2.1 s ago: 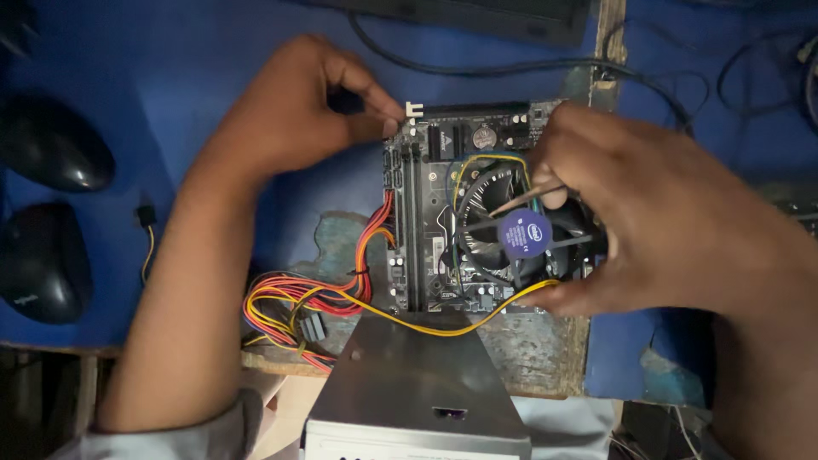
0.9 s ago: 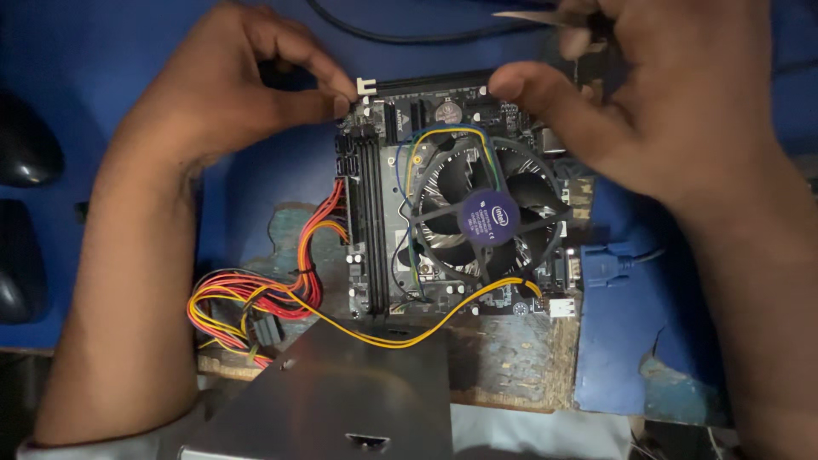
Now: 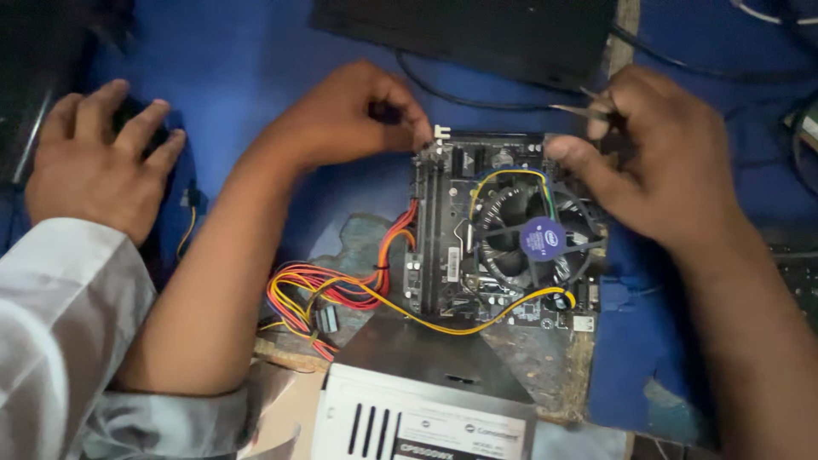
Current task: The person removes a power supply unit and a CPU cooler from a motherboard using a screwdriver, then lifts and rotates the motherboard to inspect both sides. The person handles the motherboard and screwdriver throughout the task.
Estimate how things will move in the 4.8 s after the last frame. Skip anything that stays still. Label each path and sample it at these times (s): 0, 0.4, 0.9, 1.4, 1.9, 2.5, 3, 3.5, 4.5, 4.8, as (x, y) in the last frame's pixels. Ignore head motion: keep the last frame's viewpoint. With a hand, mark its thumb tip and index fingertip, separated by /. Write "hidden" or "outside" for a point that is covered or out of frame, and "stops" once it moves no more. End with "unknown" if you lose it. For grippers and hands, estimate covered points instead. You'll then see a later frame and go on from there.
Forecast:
metal tweezers: (591, 110) (589, 112) (589, 112) (588, 114) (584, 118) (570, 115) (582, 109) (569, 108) stops
left hand: (418, 148)/(421, 142) (414, 139)/(423, 142) (424, 150)/(422, 140) (421, 130)/(422, 127) (419, 132)/(429, 113) (421, 144)/(436, 115) (419, 124)/(429, 112) (420, 128)/(436, 115) (407, 133)/(429, 110) (410, 130)/(430, 103)
right hand: (552, 151)/(609, 140) (561, 145)/(606, 137) (562, 147)/(608, 139) (555, 152)/(602, 139) (550, 163)/(599, 138) (533, 166)/(590, 137) (550, 154)/(603, 135) (534, 160)/(588, 129) stops

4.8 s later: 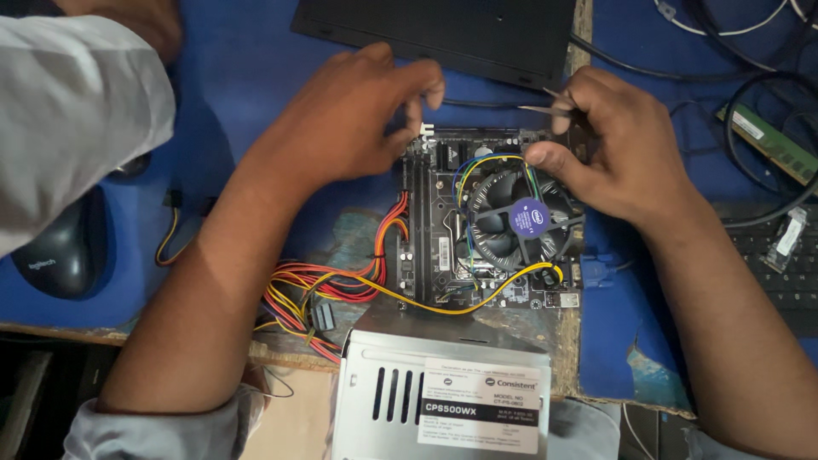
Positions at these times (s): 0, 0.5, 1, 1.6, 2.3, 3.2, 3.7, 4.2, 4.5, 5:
left hand: (405, 131)/(426, 104) (403, 136)/(419, 114) (407, 137)/(421, 112) (405, 133)/(415, 105) (403, 131)/(409, 99) stops

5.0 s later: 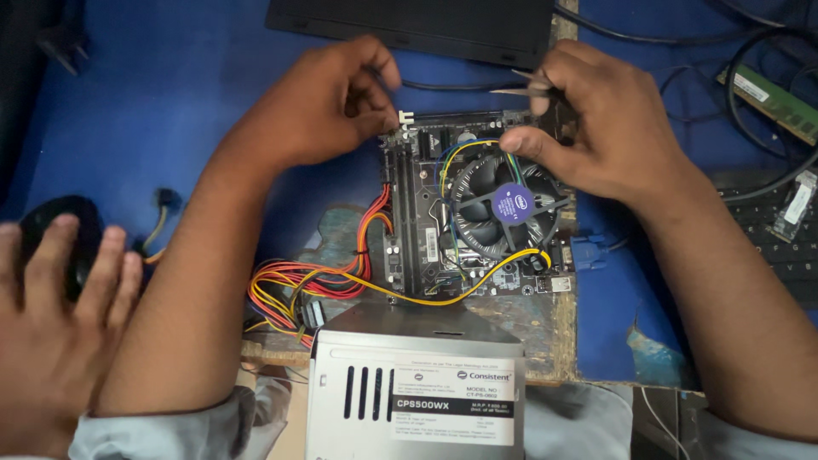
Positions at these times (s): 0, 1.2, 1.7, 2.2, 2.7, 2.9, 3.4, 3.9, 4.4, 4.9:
metal tweezers: (528, 87) (528, 96) (525, 113) (522, 124) (515, 129) (514, 129) (524, 93) (526, 80) (537, 76) (538, 113)
left hand: (381, 122)/(387, 88) (377, 130)/(386, 95) (380, 151)/(395, 110) (378, 147)/(390, 124) (377, 145)/(390, 130) (381, 143)/(389, 129) (378, 139)/(384, 114) (381, 134)/(380, 96) (394, 112)/(377, 83) (152, 9)/(130, 23)
right hand: (497, 151)/(548, 108) (493, 159)/(535, 119) (495, 170)/(538, 134) (497, 175)/(540, 145) (498, 177)/(543, 141) (496, 177)/(541, 139) (506, 139)/(545, 112) (503, 127)/(546, 108) (532, 112)/(558, 96) (546, 109)/(583, 100)

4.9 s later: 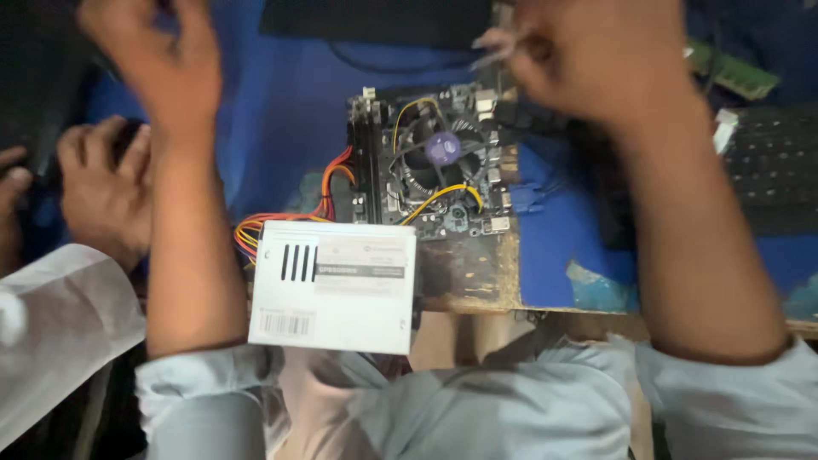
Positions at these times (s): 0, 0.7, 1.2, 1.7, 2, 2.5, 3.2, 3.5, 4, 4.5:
silver power supply unit: (335, 287) (282, 284) (194, 208) (188, 141) stops
Intel CPU cooler fan: (442, 148) (442, 148) (442, 148) (442, 148) (442, 148) (422, 133) (417, 128) (407, 124) stops
metal tweezers: (501, 52) (509, 48) (519, 59) (518, 49) (460, 109) (471, 109) (472, 100) (539, 16) (522, 12) (472, 239)
yellow and black power cable: (445, 190) (445, 190) (445, 190) (445, 190) (445, 190) (445, 190) (445, 190) (424, 191) hidden hidden
left hand: outside (359, 335)/(166, 319) (242, 294)/(43, 197) (237, 226)/(113, 211) (320, 228)/(314, 225) (359, 223)/(363, 210) (394, 195)/(395, 171) (383, 210)/(396, 175) (440, 220)/(443, 193) (460, 213)/(434, 205)
right hand: (507, 47)/(539, 37) (499, 51)/(553, 60) (499, 61)/(555, 68) (484, 94)/(531, 63) (455, 197)/(442, 62) (470, 181)/(418, 65) (473, 177)/(424, 56) (521, 71)/(534, 33) (503, 107)/(531, 22) (470, 255)/(471, 212)

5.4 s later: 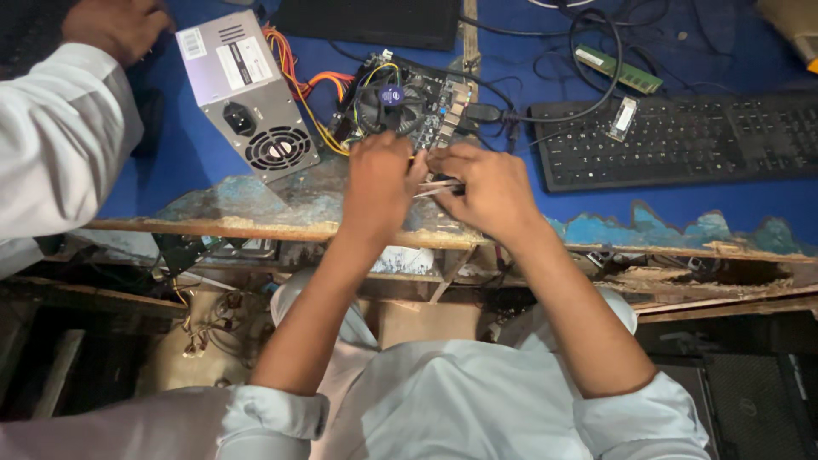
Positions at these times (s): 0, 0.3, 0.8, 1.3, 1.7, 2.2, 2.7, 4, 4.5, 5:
metal tweezers: (438, 188) (441, 185) (487, 190) (548, 175) (477, 127) (472, 140) (500, 140) (469, 137) (505, 106) (445, 214)
blue VGA cable plug: hidden hidden (454, 174) (516, 171) (504, 165) stops
black USB cable: hidden hidden hidden (468, 128) (467, 127) (467, 126) (491, 124) hidden hidden (499, 121)
yellow and black power cable: (345, 152) (360, 94) (341, 135) (341, 135) (341, 135) (341, 135) (341, 135) (341, 135) (341, 135) (337, 150)
left hand: (425, 156)/(409, 159) (387, 95)/(364, 113) (432, 195)/(432, 149) (436, 187)/(436, 149) (439, 184)/(437, 143) (438, 181)/(436, 142) (439, 177)/(434, 140) (438, 186)/(436, 150) (435, 187)/(432, 154) (386, 133)/(361, 96)
right hand: (437, 197)/(432, 162) (436, 194)/(434, 166) (499, 187)/(482, 163) (576, 180)/(554, 159) (477, 134)/(473, 107) (468, 129)/(474, 111) (506, 135)/(500, 120) (476, 145)/(469, 122) (529, 105)/(515, 76) (431, 215)/(439, 176)

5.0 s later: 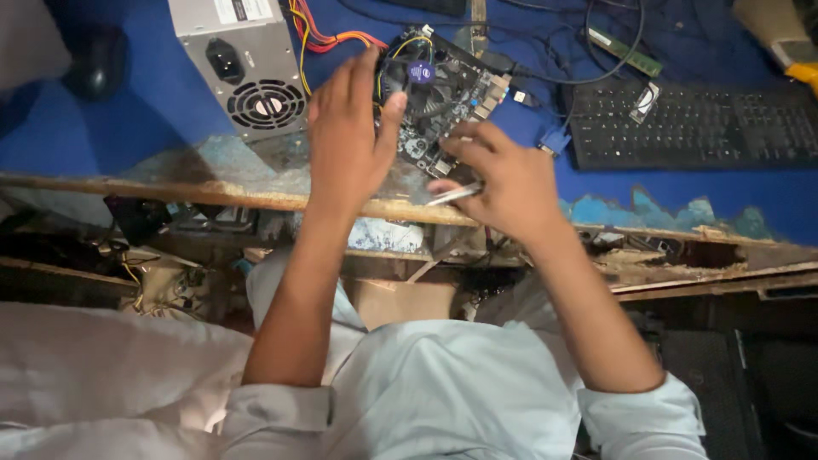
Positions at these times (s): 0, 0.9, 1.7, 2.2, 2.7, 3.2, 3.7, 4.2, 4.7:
black motherboard: (437, 100) (473, 122) stops
Intel CPU cooler fan: (421, 77) (421, 77) (479, 121) (590, 94) (687, 70) (677, 61) stops
metal tweezers: (454, 194) (443, 217) (442, 203) (574, 112) (700, 26) (521, 116) (423, 166) (421, 156) (420, 153)
yellow and black power cable: (340, 111) (333, 152) (336, 143) (338, 146) (392, 186) stops
left hand: (401, 98)/(376, 51) (423, 184)/(418, 165) (424, 183)/(418, 165) (423, 183)/(420, 165) (422, 180)/(416, 134) (387, 138)/(387, 111) (421, 102)/(398, 95) (431, 100)/(406, 106) (425, 97)/(405, 98)
right hand: (439, 195)/(451, 153) (467, 193)/(442, 170) (452, 160)/(442, 139) unknown

